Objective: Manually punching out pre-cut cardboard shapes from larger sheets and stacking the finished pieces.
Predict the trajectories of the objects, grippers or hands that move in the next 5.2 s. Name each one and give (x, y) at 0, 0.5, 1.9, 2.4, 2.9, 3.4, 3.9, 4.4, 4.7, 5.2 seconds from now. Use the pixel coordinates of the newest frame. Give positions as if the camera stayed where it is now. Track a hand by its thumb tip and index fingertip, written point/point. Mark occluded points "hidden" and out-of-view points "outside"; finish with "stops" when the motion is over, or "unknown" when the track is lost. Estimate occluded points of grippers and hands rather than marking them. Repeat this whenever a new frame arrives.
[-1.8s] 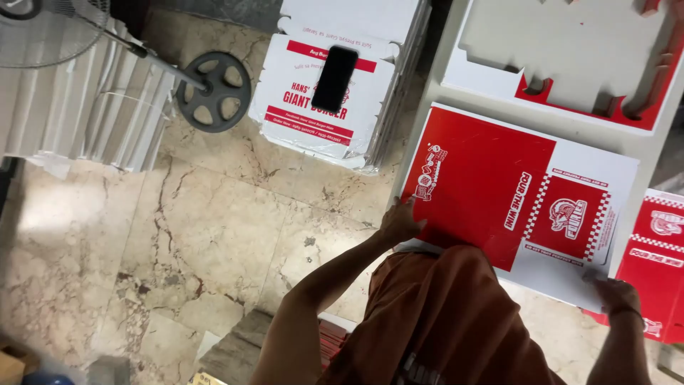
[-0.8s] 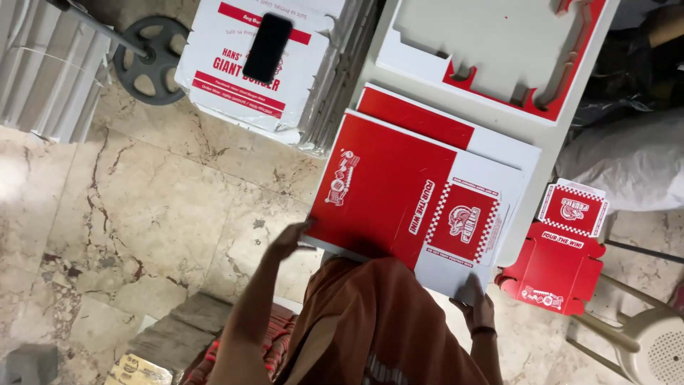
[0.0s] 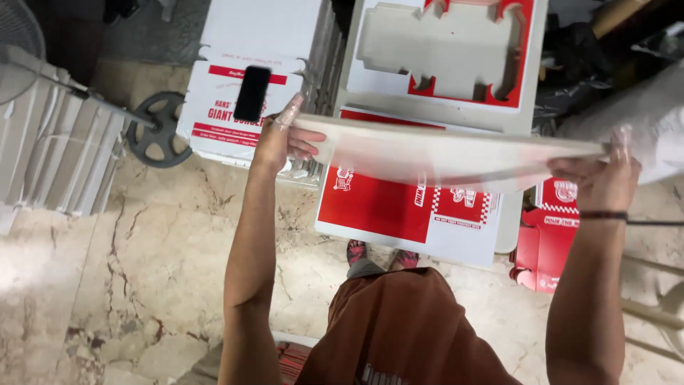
red and white pre-cut cardboard sheets: (449, 155) (433, 164) (404, 211) (414, 212) (410, 210) (415, 206) (418, 206) (427, 204) (421, 200) (439, 203)
left hand: (299, 97)/(302, 105) (280, 146)/(300, 145) (445, 232)/(472, 209) (459, 204)/(475, 196) (438, 221)/(461, 204) (417, 243)/(444, 229) (421, 237)/(447, 224) (401, 244)/(432, 221) (389, 232)/(409, 218) (366, 258)/(393, 223)
right hand: (620, 128)/(592, 143) (613, 214)/(601, 219) (502, 208)/(490, 220) (496, 161)/(496, 174) (516, 175)/(519, 188) (433, 258)/(421, 258) (438, 251)/(438, 255) (419, 257)/(426, 252) (428, 249)/(426, 252) (385, 253)/(387, 260)

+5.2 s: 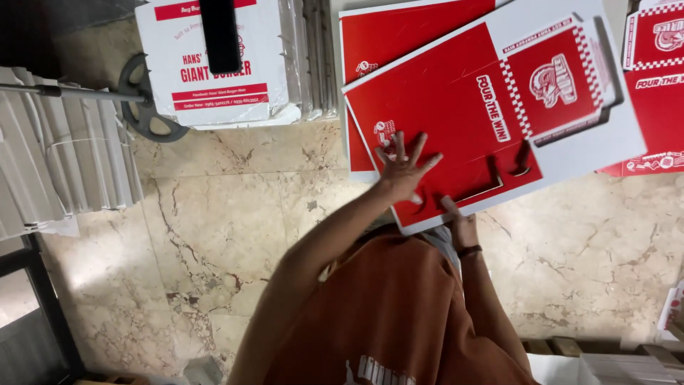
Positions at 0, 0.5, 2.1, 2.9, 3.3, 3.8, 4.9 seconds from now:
red and white pre-cut cardboard sheets: (492, 107) (497, 110) (519, 160) (443, 122) (447, 121) (451, 122) (440, 123)
left hand: (414, 200)/(439, 153) (422, 185)/(451, 149) (433, 209)/(437, 212) (497, 217)/(499, 213) (545, 148)/(554, 117) (562, 148)/(567, 105) (445, 182)/(469, 136)
right hand: (438, 192)/(439, 196) (437, 201)/(437, 194) (594, 212)/(604, 216) (603, 166)/(584, 183) (539, 186)/(538, 165) (546, 179)/(541, 161) (500, 199)/(491, 191)

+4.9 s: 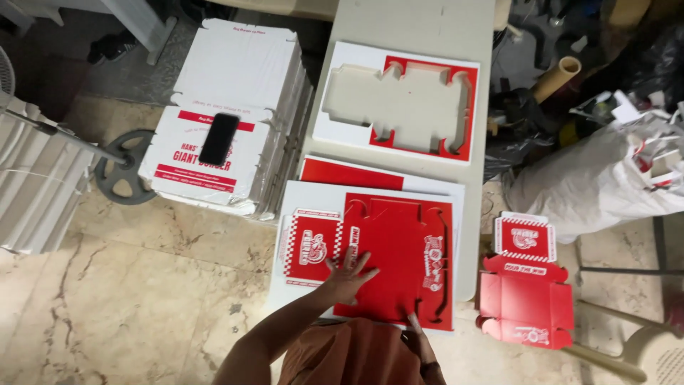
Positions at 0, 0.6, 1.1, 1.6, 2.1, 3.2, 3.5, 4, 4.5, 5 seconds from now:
red and white pre-cut cardboard sheets: (363, 255) (364, 246) (364, 247) (369, 247) (369, 237) (363, 237) (371, 242) (387, 251) (420, 133) (434, 131)
left hand: (353, 302)/(378, 268) (354, 300)/(375, 268) (349, 289)/(377, 259) (356, 286)/(380, 260) (365, 277)/(385, 264) (314, 305)/(326, 288) (305, 312)/(327, 278) (291, 281)/(306, 254) (294, 123)/(322, 72) (322, 129)/(321, 141)
right hand: (405, 338)/(399, 329) (357, 286)/(353, 303) (362, 299)/(361, 302) (360, 329)/(371, 299) (358, 283)/(366, 314) (409, 330)/(429, 295) (430, 331)/(428, 317) (451, 300)/(455, 301) (547, 151)/(578, 162) (536, 212)/(563, 221)

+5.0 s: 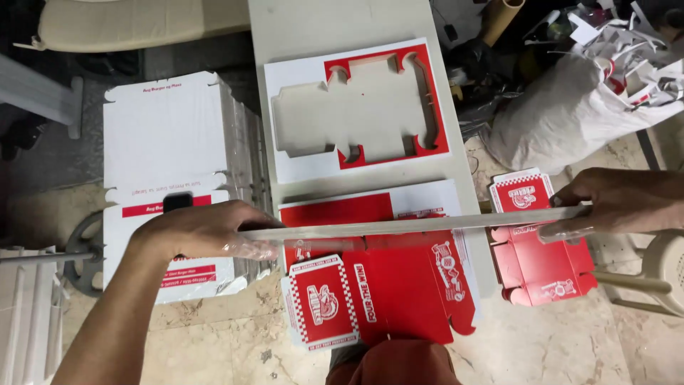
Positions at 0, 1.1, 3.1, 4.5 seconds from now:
red and white pre-cut cardboard sheets: (411, 230) (356, 111) stops
red die-cut box blanks: (379, 291) (379, 291) (379, 291) (385, 304)
left hand: (280, 252)/(284, 246) (302, 182)/(311, 151) (289, 341)/(267, 318) (295, 318)/(286, 293)
right hand: (543, 234)/(576, 237) (429, 170)/(432, 152) outside (450, 305)/(457, 303)

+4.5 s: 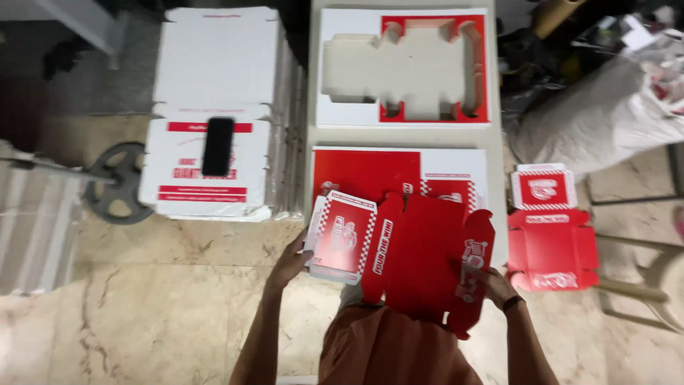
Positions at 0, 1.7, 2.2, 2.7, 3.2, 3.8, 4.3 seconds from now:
red die-cut box blanks: (401, 255) (546, 230) stops
red and white pre-cut cardboard sheets: (400, 198) (400, 198) (400, 198) (394, 215) (399, 218) (403, 214) (415, 214)
left hand: (315, 250)/(309, 228) (376, 243)/(364, 224) unknown
right hand: (463, 265)/(468, 267) (565, 275)/(556, 287) (511, 265)/(523, 263) (473, 260)/(491, 260) (473, 256)/(488, 262) (473, 263)/(490, 262) (481, 258)/(500, 258)

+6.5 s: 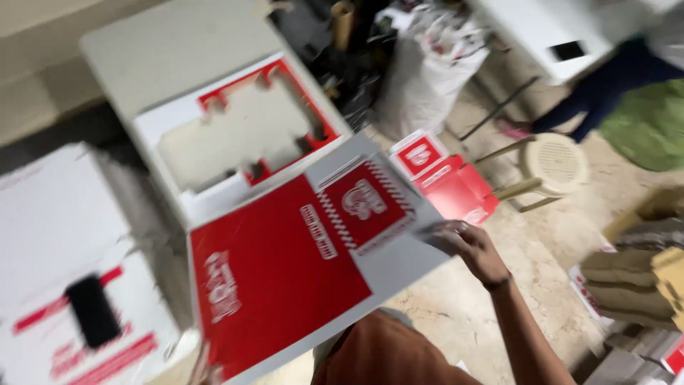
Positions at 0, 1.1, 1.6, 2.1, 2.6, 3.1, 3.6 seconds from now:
red and white pre-cut cardboard sheets: (310, 257) (325, 267) (324, 255) (319, 269) (322, 261) (328, 252) (337, 259)
right hand: (442, 229)/(440, 224) (409, 269)/(409, 264) (347, 175)/(332, 190) (356, 225)/(355, 224) (428, 259)/(428, 268) (380, 285)/(379, 285) (379, 288)/(382, 302)

